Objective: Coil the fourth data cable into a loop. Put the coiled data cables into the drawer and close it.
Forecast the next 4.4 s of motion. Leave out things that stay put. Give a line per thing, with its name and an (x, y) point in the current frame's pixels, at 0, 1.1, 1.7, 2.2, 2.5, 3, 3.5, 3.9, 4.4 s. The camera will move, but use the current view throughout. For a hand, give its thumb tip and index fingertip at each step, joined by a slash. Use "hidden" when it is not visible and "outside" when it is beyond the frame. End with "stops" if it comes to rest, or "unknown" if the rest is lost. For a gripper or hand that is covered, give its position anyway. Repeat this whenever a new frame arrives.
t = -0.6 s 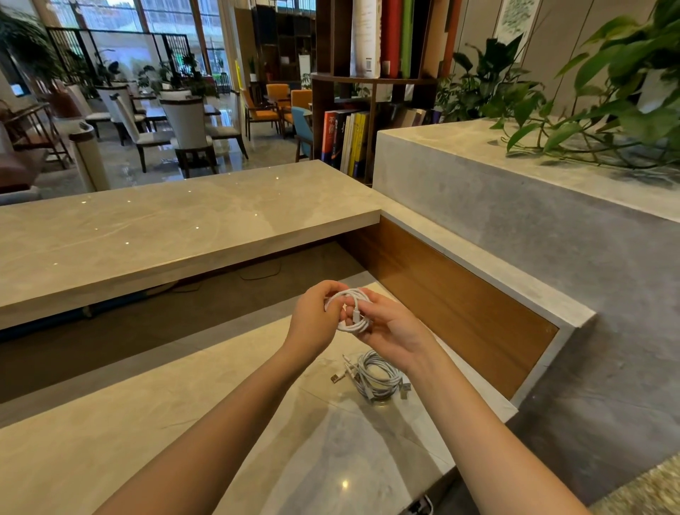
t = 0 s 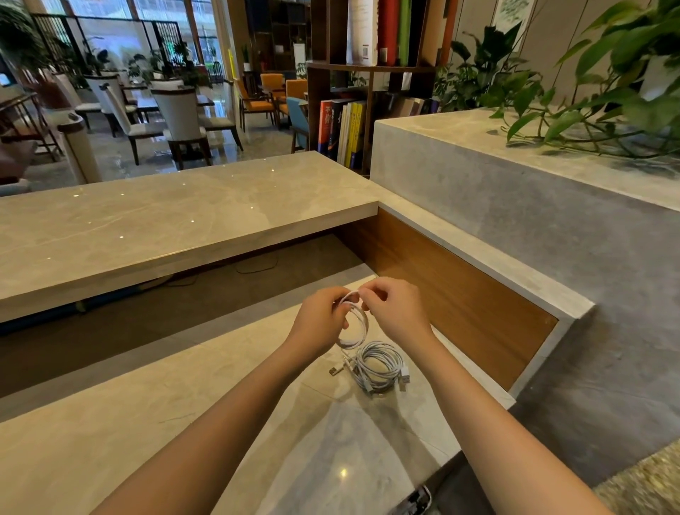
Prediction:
white data cable: (352, 321) (352, 327) (394, 344) (387, 357) (382, 352) (366, 348) hidden hidden hidden
bundle of coiled white cables: (375, 366) (375, 366) (375, 366) (381, 370) (378, 367) (369, 367) (342, 379) (367, 378) (376, 376)
left hand: (350, 296)/(358, 295) (348, 301)/(358, 295) (352, 342)/(357, 348) (369, 366)/(373, 364) (365, 361)/(368, 350) (360, 345)/(368, 346) (324, 373)/(334, 368) (345, 362)/(340, 359) (363, 356)/(358, 347)
right hand: (362, 286)/(355, 293) (354, 326)/(358, 330) (401, 338)/(400, 339) (392, 349)/(387, 346) (388, 342)/(385, 335) (373, 338)/(369, 324) (377, 364)/(383, 362) (381, 374)/(378, 372) (386, 361)/(379, 361)

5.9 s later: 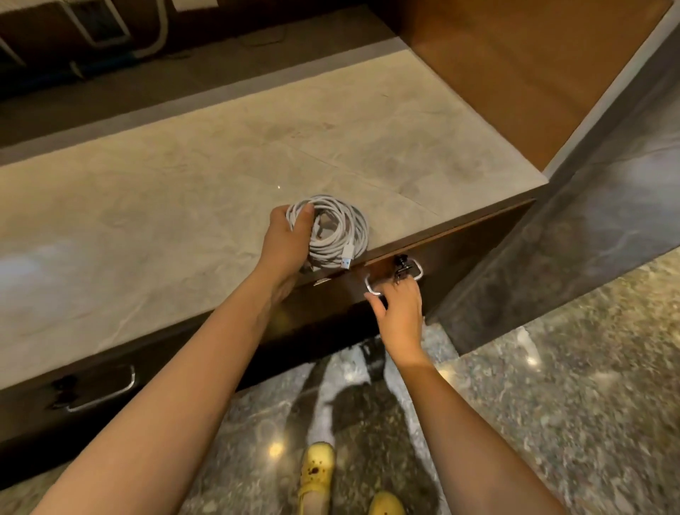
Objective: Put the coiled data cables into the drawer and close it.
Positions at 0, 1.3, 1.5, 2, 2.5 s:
bundle of coiled white cables: (330, 231) (385, 342) (392, 335) (392, 335) hidden
wooden drawer with metal handle: (391, 272) (446, 364) (441, 354) (415, 306) (390, 268)
left hand: (305, 202)/(300, 207) (369, 318)/(360, 320) (387, 320)/(358, 292) (384, 321)/(389, 280) (311, 263)/(299, 227)
right hand: (369, 295)/(377, 298) (454, 374)/(457, 352) (447, 361)/(452, 341) (431, 351)/(431, 340) (377, 317)/(389, 285)

